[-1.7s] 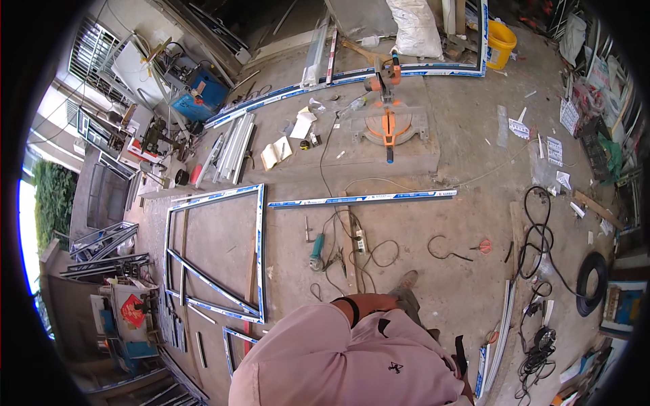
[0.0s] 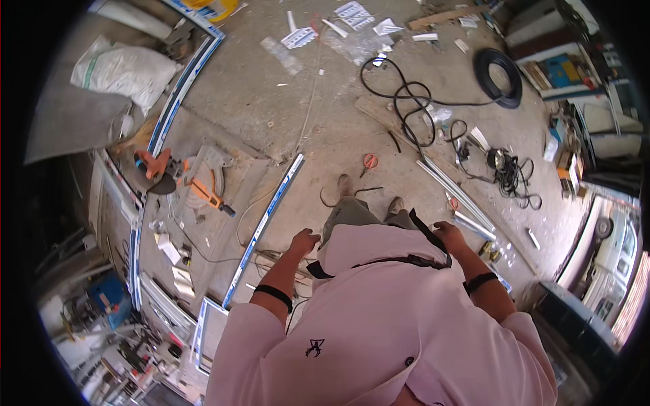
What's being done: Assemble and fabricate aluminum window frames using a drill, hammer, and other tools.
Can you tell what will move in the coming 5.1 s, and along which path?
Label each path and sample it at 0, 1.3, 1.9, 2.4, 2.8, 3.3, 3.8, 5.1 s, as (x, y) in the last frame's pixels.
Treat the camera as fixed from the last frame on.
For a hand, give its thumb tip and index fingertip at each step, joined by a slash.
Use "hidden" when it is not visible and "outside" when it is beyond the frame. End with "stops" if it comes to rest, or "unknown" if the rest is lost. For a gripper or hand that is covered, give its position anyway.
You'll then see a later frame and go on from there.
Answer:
left hand: (324, 242)/(319, 235) (434, 192)/(430, 185) (485, 168)/(481, 161) (511, 188)/(508, 181) (544, 205)/(540, 199) (575, 216)/(574, 212) (602, 263)/(601, 262) (575, 335)/(572, 340)
right hand: (439, 235)/(439, 226) (425, 294)/(423, 292) (477, 290)/(472, 289) (489, 284)/(484, 284) (531, 297)/(527, 296) (597, 311)/(596, 317) (521, 397)/(520, 399) (584, 362)/(579, 369)

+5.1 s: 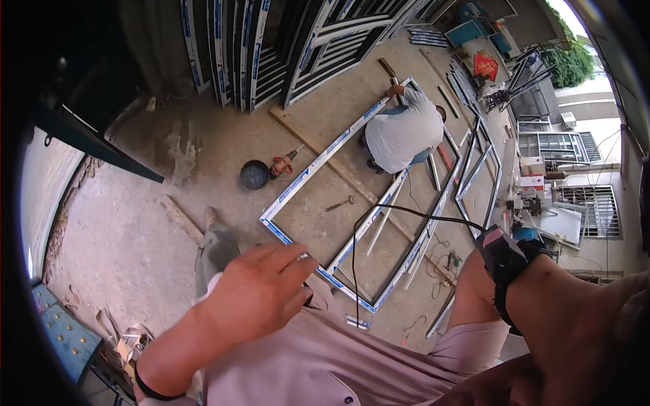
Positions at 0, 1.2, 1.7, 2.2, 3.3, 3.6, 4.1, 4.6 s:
black bowl of screws: (255, 175) (255, 175) (255, 175) (255, 175) (254, 178) (248, 179) (265, 131) (318, 81)
orange and gray cordless drill: (282, 164) (282, 164) (282, 164) (282, 164) (282, 170) (279, 173) (297, 186) (326, 183)
left hand: (299, 295)/(306, 266) (247, 210)/(258, 186) (206, 152)/(223, 140) (239, 149)/(247, 141) (247, 173)/(247, 167) (240, 170)/(239, 168) (251, 124)/(249, 123) (301, 77)/(300, 78)
right hand: (617, 231)/(592, 73) (576, 141)/(564, 136) (483, 371)/(496, 352) (452, 108)/(474, 101) (278, 167)/(295, 172) (277, 172)/(287, 176) (297, 189)/(309, 193) (332, 178)/(339, 192)

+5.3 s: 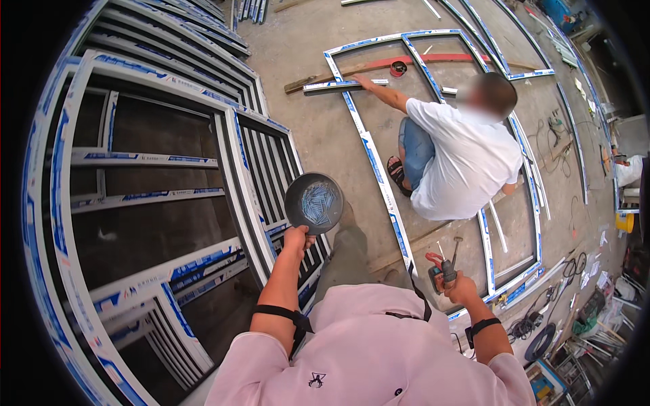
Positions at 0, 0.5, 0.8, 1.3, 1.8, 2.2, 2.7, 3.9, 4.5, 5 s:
black bowl of screws: (314, 203) (281, 117) (274, 77) (280, 40) (281, 25) (296, 9) (316, 6) stops
orange and gray cordless drill: (444, 273) (416, 211) (399, 179) (374, 158) (343, 166) (341, 158) (305, 135) (279, 107) (280, 103) (282, 102)
left hand: (310, 227)/(315, 230) (270, 150)/(273, 153) (257, 109)/(259, 112) (259, 63)/(260, 65) (258, 36)/(258, 38) (274, 12)/(274, 14) (303, 5)/(302, 7) (314, 0)/(314, 1) stops
right hand: (451, 292)/(462, 277) (421, 231)/(435, 224) (401, 184)/(414, 186) (368, 166)/(387, 161) (326, 168)/(334, 168) (320, 153)/(332, 157) (294, 114)/(296, 133) (268, 90)/(267, 109) (266, 86)/(264, 104) (269, 83)/(267, 103)

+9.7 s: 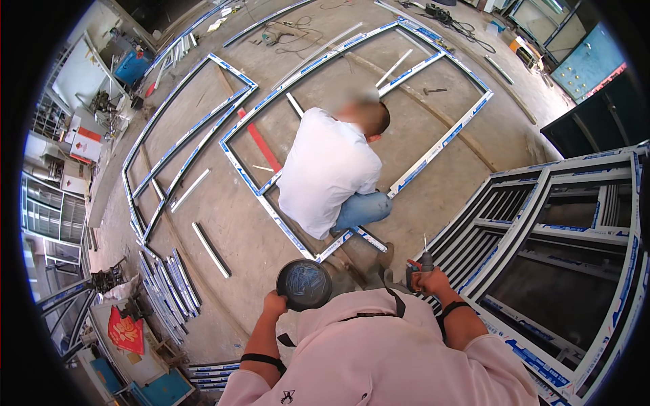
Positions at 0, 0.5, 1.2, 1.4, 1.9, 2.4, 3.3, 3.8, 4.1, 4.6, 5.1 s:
right hand: (423, 284)/(431, 277) (422, 284)/(438, 277) (421, 286)/(437, 278) (423, 287)/(437, 279) (425, 283)/(437, 275) (430, 286)/(439, 275) (426, 282)/(442, 272) (429, 287)/(441, 274) (428, 288)/(436, 275) (427, 281)/(443, 272) (428, 278)/(444, 270)

